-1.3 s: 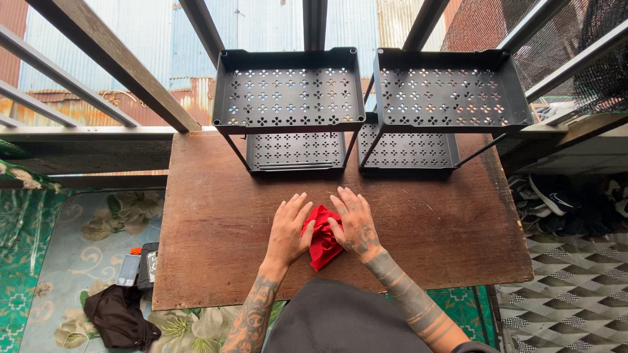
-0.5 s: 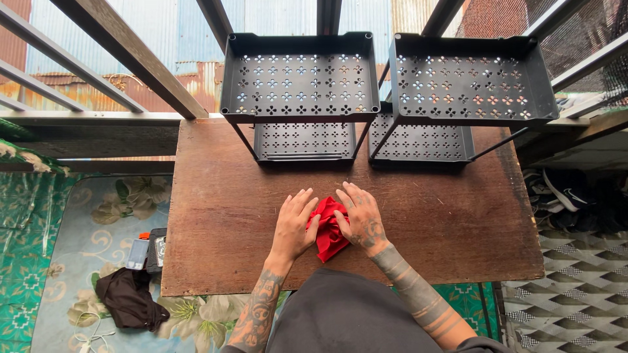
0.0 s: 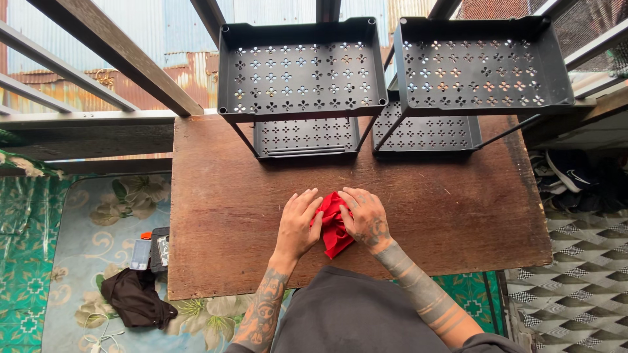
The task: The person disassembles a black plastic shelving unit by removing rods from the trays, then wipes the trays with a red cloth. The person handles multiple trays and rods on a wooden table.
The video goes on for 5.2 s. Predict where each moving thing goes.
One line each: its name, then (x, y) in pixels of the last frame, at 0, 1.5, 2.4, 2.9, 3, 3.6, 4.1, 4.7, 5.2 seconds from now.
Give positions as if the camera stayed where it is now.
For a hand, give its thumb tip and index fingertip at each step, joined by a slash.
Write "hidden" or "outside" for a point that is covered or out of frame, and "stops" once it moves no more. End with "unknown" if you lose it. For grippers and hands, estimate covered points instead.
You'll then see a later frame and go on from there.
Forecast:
black rod: hidden hidden (324, 147) (426, 178) (446, 183) (474, 185) (466, 184) stops
left hand: (320, 214)/(321, 198) (298, 176)/(291, 159) (324, 178)/(319, 157) (412, 207)/(418, 181) (427, 214)/(436, 188) (454, 212)/(472, 190) (458, 208)/(470, 188) (425, 203)/(438, 182) (331, 183)/(332, 166)
right hand: (341, 207)/(340, 191) (320, 157)/(316, 150) (335, 157)/(337, 151) (432, 191)/(437, 184) (450, 196)/(457, 190) (475, 195)/(481, 189) (467, 193)/(475, 188) (442, 189)/(453, 179) (338, 168)/(338, 161)

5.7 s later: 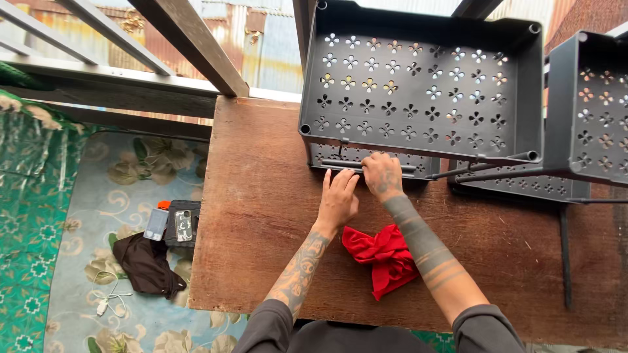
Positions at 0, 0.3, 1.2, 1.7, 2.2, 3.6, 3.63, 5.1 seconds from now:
black rod: (368, 165) (372, 169) (411, 204) (558, 275) (577, 262) (564, 254) (564, 253) (572, 262)
left hand: (352, 195)/(357, 176) (354, 189)/(356, 175) (380, 225)/(388, 204) (504, 274)/(530, 257) (535, 281)/(559, 260) (530, 280)/(553, 257) (530, 281)/(552, 257) (348, 198)/(349, 176)
right hand: (365, 167)/(365, 167) (364, 170)/(363, 159) (404, 202)/(408, 195) (549, 270)/(558, 264) (572, 263)/(579, 258) (562, 260)/(567, 253) (562, 260)/(567, 253) (372, 188)/(372, 170)

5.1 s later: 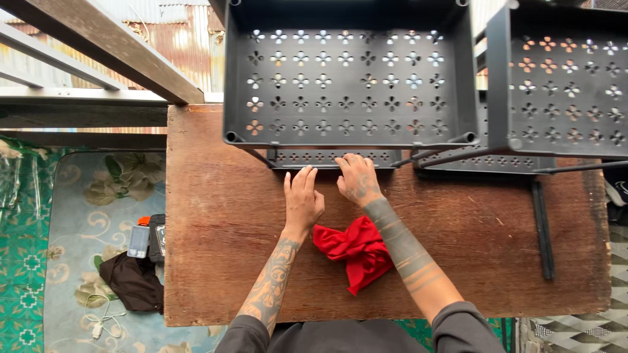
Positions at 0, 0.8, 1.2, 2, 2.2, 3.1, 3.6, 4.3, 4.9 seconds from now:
black rod: (332, 166) (328, 171) (334, 168) (475, 214) (534, 231) (544, 219) (543, 220) (549, 229) (549, 229)
left hand: (315, 191)/(313, 168) (306, 172)/(307, 157) (311, 172)/(315, 161) (455, 222)/(473, 207) (497, 238)/(518, 225) (516, 245)/(533, 222) (513, 249)/(534, 222) (510, 250)/(531, 220) (419, 237)/(416, 203)
right hand: (340, 178)/(338, 159) (337, 175)/(338, 164) (335, 175)/(338, 162) (480, 227)/(485, 218) (537, 242)/(542, 235) (544, 226)/(548, 219) (544, 228)/(548, 219) (553, 231)/(569, 224) (441, 227)/(448, 217)

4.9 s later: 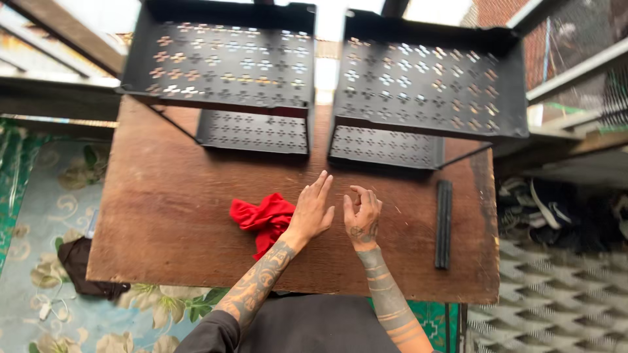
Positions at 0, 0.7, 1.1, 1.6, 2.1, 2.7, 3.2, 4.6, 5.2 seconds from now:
red cloth: (263, 220) (283, 207) (230, 212) (184, 209) (178, 217) stops
black two-tier plastic shelf: (231, 76) (231, 76) (231, 76) (231, 76) (231, 76) (227, 69) (231, 93) (212, 181) (172, 193)
black rod: (171, 122) (171, 122) (171, 122) (171, 122) (171, 122) (171, 113) (166, 148) (102, 242) (112, 256)
left hand: (332, 209)/(328, 176) (267, 232)/(268, 208) (223, 220)/(223, 200) (175, 210)/(167, 192) (196, 154)/(185, 132) (181, 108)/(182, 94) (183, 142)/(189, 133) (156, 229)/(154, 213) (226, 258)/(210, 246)
right hand: (345, 197)/(351, 188) (275, 228)/(279, 207) (238, 211)/(237, 205) (185, 202)/(187, 195) (221, 164)/(225, 158) (205, 111)/(197, 88) (219, 136)/(211, 129) (184, 231)/(173, 223) (222, 247)/(222, 239)

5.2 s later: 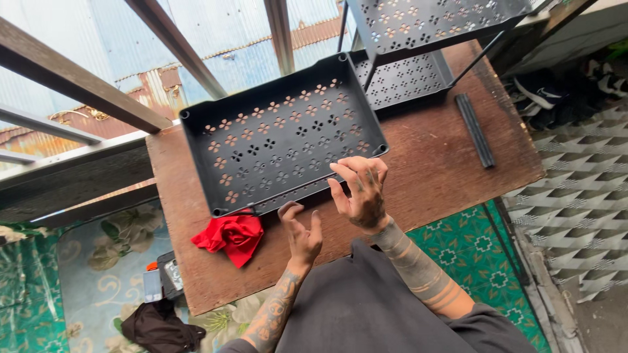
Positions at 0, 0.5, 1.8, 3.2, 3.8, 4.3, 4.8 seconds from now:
black two-tier plastic shelf: (282, 140) (305, 143) (293, 136) (299, 124) (284, 104) (282, 98) (280, 108)
black rod: (255, 213) (275, 213) (275, 213) (253, 203) (273, 199) (282, 199) (292, 199)
left hand: (315, 214)/(300, 206) (400, 185)/(405, 174) (383, 158)/(383, 151) (253, 205)/(248, 194) (279, 196)/(275, 191) (224, 172)/(200, 160) (208, 162)/(210, 156)
right hand: (330, 179)/(334, 165) (400, 156)/(400, 137) (385, 151)/(375, 154) (369, 160)/(386, 133) (346, 98)/(369, 65) (303, 189)/(303, 158) (276, 204)/(274, 196)

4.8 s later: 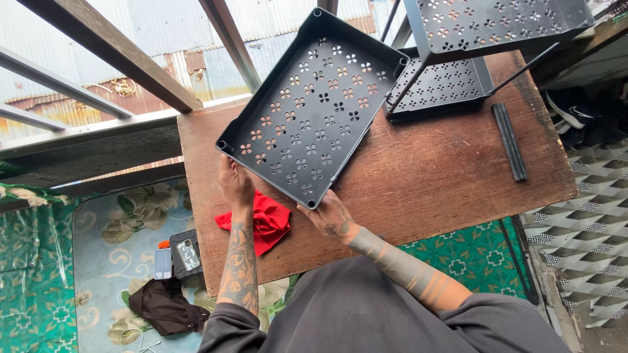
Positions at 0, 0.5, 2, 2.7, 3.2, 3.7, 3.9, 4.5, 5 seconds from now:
black two-tier plastic shelf: (314, 111) (319, 107) (322, 107) (327, 113) (322, 113) (323, 118) (322, 119) (324, 125) (324, 125)
black rod: (319, 204) (365, 187) (360, 187) hidden hidden hidden hidden hidden hidden
black rod: (232, 165) (276, 196) (292, 198) (293, 202) (298, 205) (292, 211) (286, 208) (315, 243) (436, 219)
left hand: (236, 157)/(239, 151) (276, 189)/(280, 184) (293, 197)/(300, 192) (294, 201)/(297, 195) (305, 206)/(307, 198) (302, 208)/(304, 204) (294, 206)/(297, 204) (312, 236)/(320, 231) (441, 229)/(438, 200)
right hand: (300, 206)/(298, 198) (359, 183)/(358, 175) (292, 197)/(281, 183) (308, 210)/(297, 198) (312, 210)/(300, 199) (323, 218)/(311, 207) (326, 218)/(311, 206) (323, 255)/(328, 229) (439, 222)/(448, 205)

